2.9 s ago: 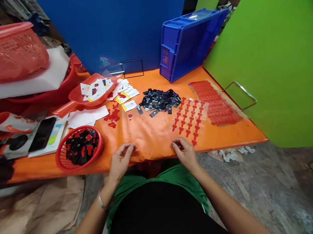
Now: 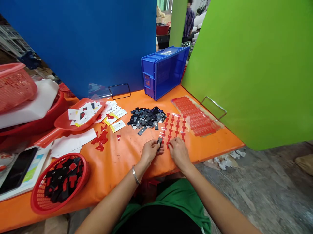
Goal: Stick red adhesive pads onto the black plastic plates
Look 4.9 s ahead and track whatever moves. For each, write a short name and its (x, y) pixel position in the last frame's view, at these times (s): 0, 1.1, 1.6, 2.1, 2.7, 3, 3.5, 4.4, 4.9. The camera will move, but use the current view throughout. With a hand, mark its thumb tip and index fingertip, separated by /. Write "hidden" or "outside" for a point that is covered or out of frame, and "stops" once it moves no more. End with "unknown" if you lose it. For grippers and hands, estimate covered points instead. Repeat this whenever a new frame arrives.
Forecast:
black plastic plate: (160, 140) (155, 154) (155, 154) (155, 153) (155, 153) (156, 154) (156, 154) (157, 153) (142, 150)
red adhesive pad: (168, 144) (158, 152) (157, 153) (157, 153) (156, 153) (156, 152) (156, 152) (157, 152) (142, 149)
left hand: (161, 144)/(162, 143) (157, 160)/(158, 152) (157, 159)/(158, 152) (157, 159)/(158, 152) (158, 154)/(157, 152) (158, 154)/(158, 152) (158, 155)/(158, 153) (158, 154)/(158, 154) (139, 150)/(144, 149)
right hand: (170, 144)/(169, 145) (158, 153)/(160, 152) (156, 154)/(159, 153) (156, 154)/(159, 153) (157, 154)/(158, 153) (159, 150)/(158, 151) (158, 150)/(159, 152) (159, 149)/(159, 155) (159, 150)/(160, 154)

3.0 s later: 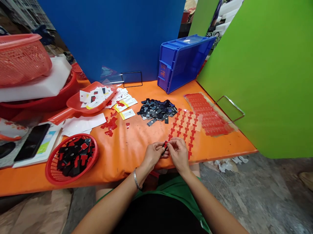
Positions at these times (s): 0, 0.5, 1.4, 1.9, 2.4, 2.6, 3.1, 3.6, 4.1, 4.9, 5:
black plastic plate: (165, 146) (165, 146) (167, 145) (154, 140) (66, 157) hidden hidden hidden hidden hidden hidden
black plastic plate: (152, 122) (152, 122) (152, 122) (152, 122) (152, 122) (150, 123) (151, 129) (155, 147) (166, 143) (172, 137) (172, 137)
red adhesive pad: (166, 144) (166, 144) (168, 144) (155, 138) hidden hidden hidden hidden hidden hidden hidden
left hand: (168, 147)/(167, 145) (167, 147)/(168, 145) (170, 146)/(168, 146) (153, 139)/(157, 139) (76, 148)/(79, 142) (116, 148)/(122, 144) (137, 147)/(138, 143) (157, 150)/(155, 148) (171, 142)/(169, 144) (175, 137)/(176, 138) (176, 137)/(176, 138)
right hand: (169, 143)/(169, 144) (169, 142)/(169, 144) (171, 142)/(169, 147) (170, 143)/(169, 147) (157, 133)/(156, 136) (149, 125)/(150, 124) (155, 124)/(154, 129) (163, 147)/(161, 152) (186, 142)/(185, 141) (187, 141)/(187, 143) (188, 141)/(188, 143)

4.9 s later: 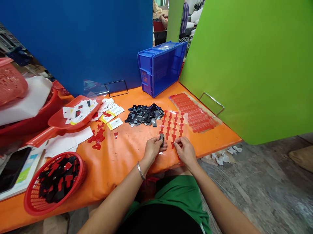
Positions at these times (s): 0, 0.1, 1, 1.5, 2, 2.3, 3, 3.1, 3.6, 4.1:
black plastic plate: (161, 140) (161, 140) (158, 154) (158, 153) (159, 154) (159, 152) (159, 154) (159, 154) (158, 155) (138, 151)
red adhesive pad: (173, 144) (174, 144) (159, 154) (160, 153) (160, 153) (159, 153) (158, 152) (159, 152) (157, 153) (136, 150)
left hand: (163, 140)/(164, 141) (164, 140)/(164, 141) (159, 160)/(161, 153) (159, 159)/(161, 154) (161, 159)/(161, 154) (160, 155)/(160, 154) (160, 155)/(161, 153) (160, 155)/(161, 153) (159, 155)/(160, 154) (134, 155)/(138, 152)
right hand: (175, 142)/(176, 144) (175, 142)/(176, 144) (159, 153)/(163, 153) (158, 153)/(163, 153) (158, 153)/(162, 153) (159, 153)/(161, 154) (160, 150)/(162, 152) (160, 150)/(162, 152) (158, 151)/(160, 150) (160, 150)/(161, 155)

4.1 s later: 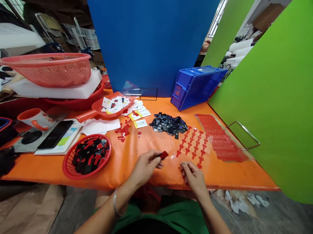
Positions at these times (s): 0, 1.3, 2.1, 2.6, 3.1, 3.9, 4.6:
black plastic plate: hidden (153, 149) (170, 164) (178, 138) (179, 140) (171, 164) (171, 164)
red adhesive pad: hidden hidden (182, 150) (181, 152) (180, 165) (175, 165) (173, 165)
left hand: (163, 158)/(164, 156) (146, 160)/(144, 152) (175, 164)/(171, 164) (180, 141)/(180, 140) (183, 142)/(182, 141) (173, 171)/(174, 164) (172, 171)/(174, 165)
right hand: (183, 162)/(181, 168) (157, 142)/(156, 143) (181, 152)/(180, 152) (181, 153)/(180, 152) (182, 165)/(179, 165) (174, 165)/(177, 165) (172, 165)/(175, 165)

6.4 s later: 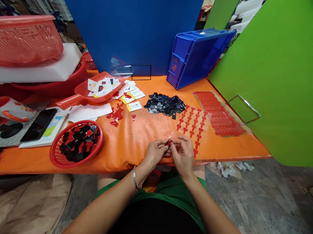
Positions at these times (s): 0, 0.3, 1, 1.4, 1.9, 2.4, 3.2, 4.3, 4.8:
black plastic plate: hidden hidden hidden hidden hidden (158, 107) (157, 147) (187, 144) (188, 144)
red adhesive pad: hidden hidden hidden hidden hidden hidden hidden (197, 151) (214, 152)
left hand: (172, 145)/(171, 144) (173, 145)/(171, 144) (173, 145)/(172, 145) (174, 146)/(173, 146) (82, 128)/(84, 123) (120, 137)/(124, 134) (158, 148)/(154, 146) (189, 143)/(189, 143) (190, 144)/(190, 143)
right hand: (173, 144)/(173, 143) (172, 141)/(173, 142) (170, 141)/(174, 138) (175, 136)/(175, 146) (165, 130)/(163, 133) (159, 108)/(156, 107) (193, 146)/(191, 144) (200, 152)/(197, 153) (214, 151)/(215, 152)

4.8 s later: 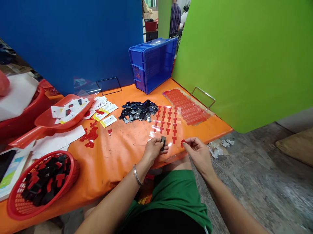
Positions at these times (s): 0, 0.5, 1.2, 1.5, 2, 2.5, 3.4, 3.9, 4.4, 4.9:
black plastic plate: (163, 143) (152, 149) stops
red adhesive pad: (183, 143) (156, 149) (155, 149) (154, 149) stops
left hand: (165, 143)/(165, 141) (155, 155)/(155, 149) (154, 155)/(155, 149) (154, 154)/(155, 149) (155, 155)/(155, 149) (154, 155)/(155, 150) (155, 152)/(155, 149) stops
right hand: (182, 142)/(184, 143) (155, 149)/(159, 148) (153, 150)/(157, 148) (153, 150)/(157, 148) (153, 149)/(158, 148) (153, 150)/(157, 148) (153, 149)/(157, 148) (156, 145)/(157, 147) (155, 145)/(157, 147) (153, 145)/(155, 151)

